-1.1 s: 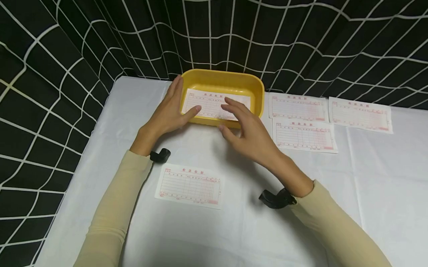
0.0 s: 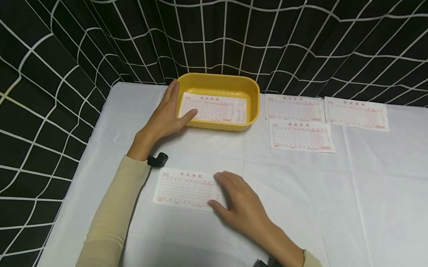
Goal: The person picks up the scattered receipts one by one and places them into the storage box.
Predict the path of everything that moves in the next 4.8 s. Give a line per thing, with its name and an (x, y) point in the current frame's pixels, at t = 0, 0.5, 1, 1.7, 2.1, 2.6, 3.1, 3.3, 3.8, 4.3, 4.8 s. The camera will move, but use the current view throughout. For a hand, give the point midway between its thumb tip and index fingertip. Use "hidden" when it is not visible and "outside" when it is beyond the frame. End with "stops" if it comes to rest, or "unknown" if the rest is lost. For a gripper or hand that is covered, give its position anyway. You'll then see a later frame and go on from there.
white receipt with red print: (188, 189) (188, 189) (188, 193) (203, 179) (220, 141) (228, 97) (227, 93) (224, 100) (227, 105) (214, 110) (214, 110)
right hand: (222, 184) (221, 184) (225, 187) (240, 169) (257, 138) (263, 98) (258, 94) (254, 97) (259, 95) (275, 98) (293, 112)

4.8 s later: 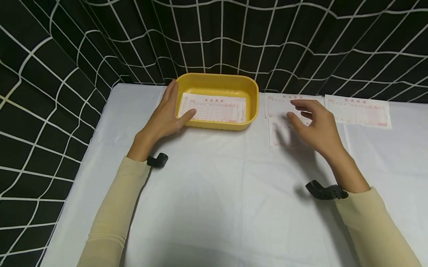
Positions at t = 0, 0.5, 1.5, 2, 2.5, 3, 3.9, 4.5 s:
white receipt with red print: (291, 136) (291, 136) (291, 136) (291, 136) (291, 136) (303, 134) (302, 136) (304, 133)
right hand: (292, 111) (318, 120) (317, 133) (317, 130) (318, 131) (317, 132) (315, 136) (324, 132)

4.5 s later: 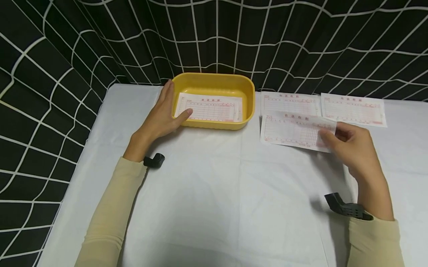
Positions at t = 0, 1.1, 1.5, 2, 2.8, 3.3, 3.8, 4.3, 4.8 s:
white receipt with red print: (298, 131) (293, 78) (253, 85) (219, 95) (206, 103) stops
right hand: (320, 130) (322, 84) (285, 88) (248, 93) (231, 93) (258, 93) (277, 95) (298, 98) (302, 102)

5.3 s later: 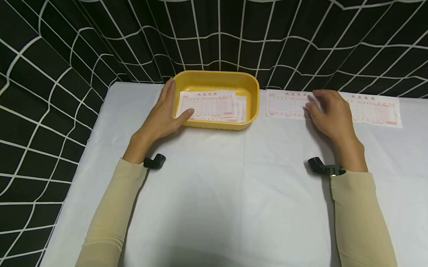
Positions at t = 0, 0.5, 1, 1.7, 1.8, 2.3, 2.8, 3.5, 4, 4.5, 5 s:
white receipt with red print: (295, 104) (295, 104) (292, 105) (294, 106) (294, 107) (296, 106) (301, 100) (298, 83) (240, 97) (215, 103) (214, 111)
right hand: (312, 101) (310, 104) (311, 103) (317, 106) (317, 107) (323, 109) (324, 109) (324, 92) (272, 96) (246, 101) (255, 98)

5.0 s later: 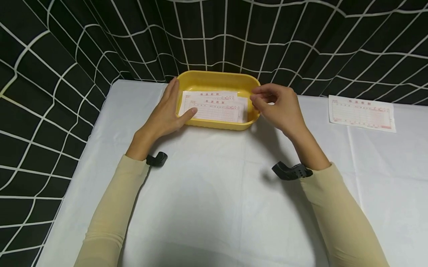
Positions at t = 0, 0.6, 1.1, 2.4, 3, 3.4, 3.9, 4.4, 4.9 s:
right hand: (258, 100) (279, 105) (290, 108) (374, 106) (379, 110) (382, 111) (380, 110) (379, 110) (381, 116)

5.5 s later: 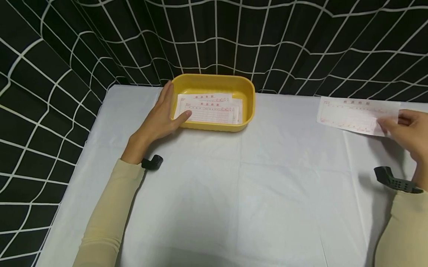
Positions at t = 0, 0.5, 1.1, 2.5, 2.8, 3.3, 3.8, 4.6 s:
white receipt with red print: (358, 116) (350, 109) (337, 97) (223, 97) (215, 97) (203, 105) (204, 110) (204, 110)

